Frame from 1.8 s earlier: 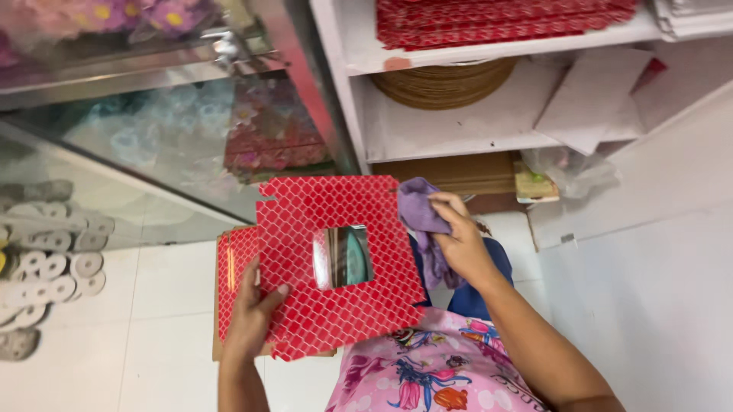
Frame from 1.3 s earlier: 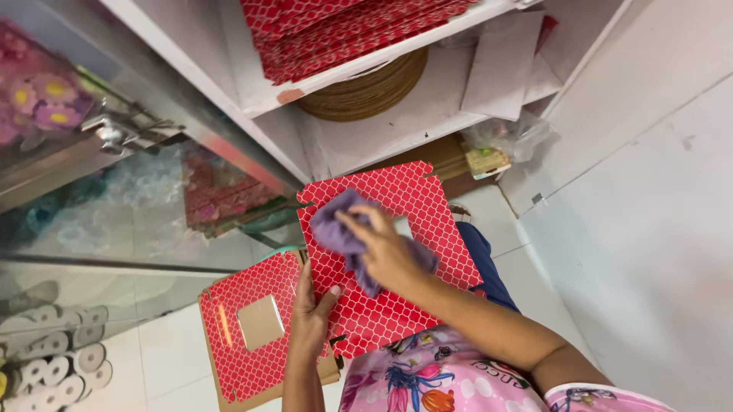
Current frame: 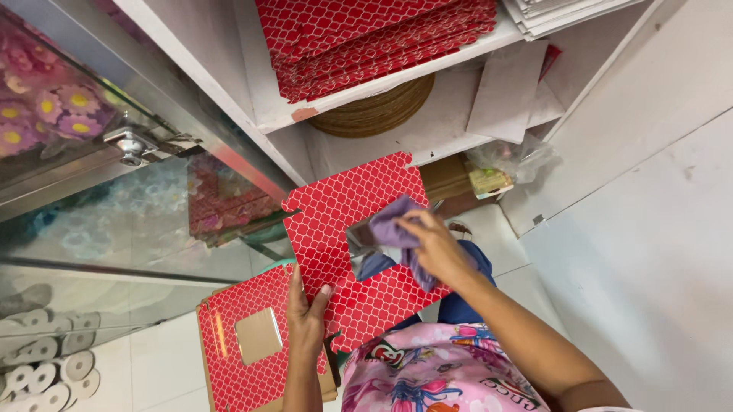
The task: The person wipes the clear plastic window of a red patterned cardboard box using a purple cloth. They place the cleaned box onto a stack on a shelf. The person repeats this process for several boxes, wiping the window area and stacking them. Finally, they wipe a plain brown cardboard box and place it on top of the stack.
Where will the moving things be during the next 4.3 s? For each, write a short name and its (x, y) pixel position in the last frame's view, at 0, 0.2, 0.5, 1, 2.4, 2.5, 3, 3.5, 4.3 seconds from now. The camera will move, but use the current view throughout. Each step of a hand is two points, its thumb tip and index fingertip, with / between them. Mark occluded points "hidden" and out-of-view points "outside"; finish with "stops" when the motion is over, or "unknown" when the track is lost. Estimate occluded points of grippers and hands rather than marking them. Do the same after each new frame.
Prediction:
purple cloth: (401, 232) (409, 203) (355, 281) (436, 197) (447, 197) (437, 193) (369, 275) (419, 237) (379, 230)
red patterned flat box with window: (372, 247) (393, 249) (382, 230) (389, 244) (399, 246) (403, 250) (399, 240) (388, 243) (417, 266)
left hand: (326, 287)/(298, 260) (339, 285)/(319, 254) (330, 281)/(300, 251) (335, 286)/(314, 255) (343, 289)/(323, 257) (348, 290)/(328, 259) (349, 290)/(317, 257) (338, 285)/(314, 254) (364, 295)/(342, 262)
right hand: (419, 246)/(393, 225) (422, 229)/(405, 193) (388, 287)/(342, 274) (443, 211)/(436, 186) (451, 215)/(449, 183) (445, 215)/(440, 183) (399, 292)/(356, 267) (444, 250)/(416, 230) (404, 249)/(375, 221)

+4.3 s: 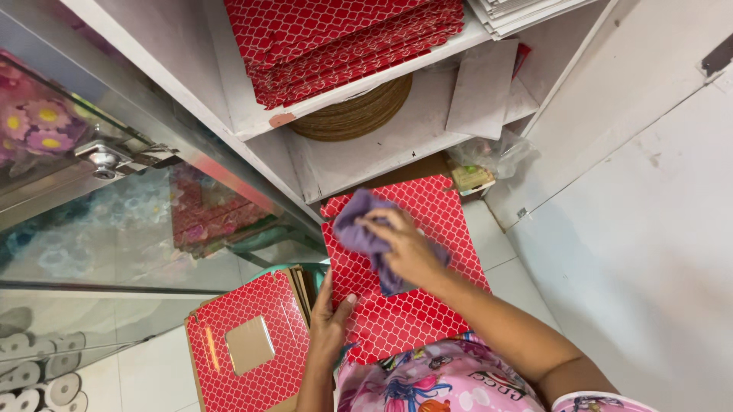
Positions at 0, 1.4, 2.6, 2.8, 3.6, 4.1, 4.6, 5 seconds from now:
purple cloth: (364, 231) (399, 216) (427, 32) outside outside outside outside outside
red patterned flat box with window: (403, 265) (406, 244) outside outside outside outside outside (294, 8)
left hand: (352, 297)/(329, 265) (353, 277)/(336, 249) outside outside outside outside (261, 32)/(248, 5) (228, 284)/(213, 260)
right hand: (389, 249)/(359, 222) (412, 236)/(399, 210) (464, 68)/(410, 35) (449, 8)/outside outside outside outside outside

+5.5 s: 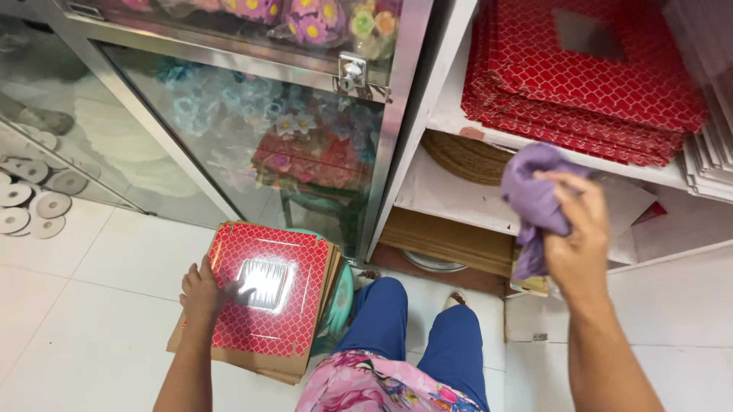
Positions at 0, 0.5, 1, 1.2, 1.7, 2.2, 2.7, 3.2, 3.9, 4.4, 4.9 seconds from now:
purple cloth: (533, 200) (482, 252) (478, 269) (480, 270) (471, 277) (449, 271) (437, 258) (487, 243) (426, 288) (459, 263) (455, 311)
red patterned flat box with window: (265, 286) (262, 286) (252, 285) (253, 286) (265, 275) (373, 282) (463, 307) (467, 293) (449, 264) (460, 279) (445, 257)
left hand: (239, 282)/(205, 257) (234, 290)/(198, 272) (227, 293)/(189, 272) (211, 296)/(183, 274) (218, 287)/(205, 253) (312, 291)/(299, 254) (403, 299)/(399, 263) (406, 292)/(393, 258) (388, 274)/(378, 242) (405, 281)/(396, 246) (385, 264)/(373, 231)
right hand: (547, 212)/(541, 180) (489, 264)/(482, 237) (485, 277)/(478, 251) (487, 279)/(480, 252) (480, 288)/(472, 259) (457, 281)/(454, 253) (439, 283)/(444, 238) (485, 269)/(487, 229) (442, 319)/(419, 280) (464, 297)/(456, 259) (476, 338)/(447, 309)

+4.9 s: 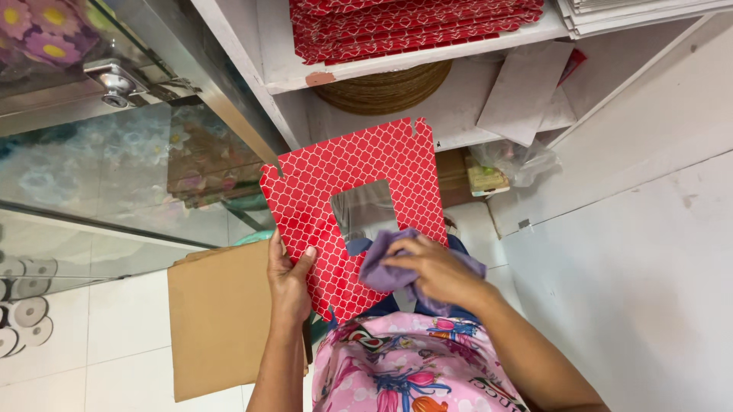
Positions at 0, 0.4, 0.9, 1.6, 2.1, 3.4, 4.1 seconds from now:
purple cloth: (395, 263) (435, 182) (339, 235) (347, 271) (419, 244) (493, 35) outside
red patterned flat box with window: (363, 216) (393, 236) (394, 244) (376, 226) (356, 217) outside outside
left hand: (310, 248)/(285, 221) (336, 258)/(316, 226) (343, 260)/(332, 235) (314, 253)/(295, 227) (299, 248)/(277, 225) outside outside
right hand: (424, 279)/(387, 265) (447, 208)/(431, 176) (364, 253)/(327, 230) (375, 292)/(338, 276) (439, 269)/(409, 248) (517, 81)/(466, 41) outside

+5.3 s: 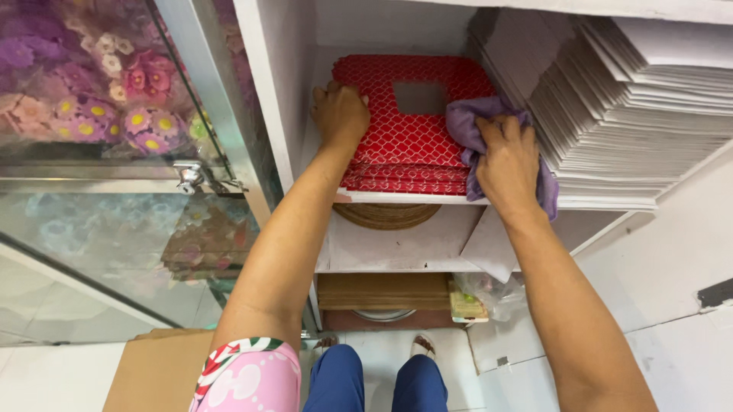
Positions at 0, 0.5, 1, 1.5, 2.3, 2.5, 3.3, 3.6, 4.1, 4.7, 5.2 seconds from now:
purple cloth: (487, 132) (486, 134) (428, 235) (377, 324) (373, 338) (372, 338) (295, 349) (336, 312) (348, 375) (380, 279) (382, 292)
plain brown flat cardboard: (166, 375) (166, 375) (166, 375) outside outside outside outside outside (390, 363) outside outside
left hand: (364, 98)/(356, 99) (311, 292)/(323, 277) outside/(85, 411) outside outside outside outside outside/(222, 396) (296, 364)/(308, 346) (301, 405)/(305, 372) outside/(298, 386)

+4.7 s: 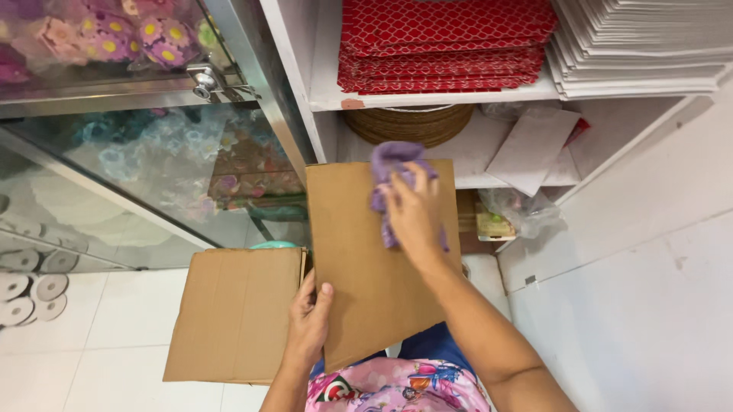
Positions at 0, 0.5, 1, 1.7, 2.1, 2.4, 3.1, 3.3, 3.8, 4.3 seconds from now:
purple cloth: (395, 177) (397, 188) (353, 242) (494, 156) (389, 200) (441, 162) outside outside (465, 9) (461, 19)
plain brown flat cardboard: (384, 257) (385, 271) (398, 265) (404, 237) (430, 116) (439, 55) outside outside outside outside
left hand: (327, 285)/(330, 262) (319, 298)/(324, 273) (314, 288)/(317, 263) (312, 268)/(325, 235) (312, 147)/(322, 120) (313, 70)/(326, 59) outside outside (362, 1)/outside (371, 21)/(362, 12)
right hand: (382, 188)/(385, 172) (393, 196)/(384, 183) (345, 257)/(326, 236) (477, 169)/(475, 145) (378, 233)/(347, 211) (414, 220)/(405, 186) (483, 29)/(471, 21) (476, 14)/(464, 7) (455, 33)/(444, 32) (457, 48)/(442, 40)

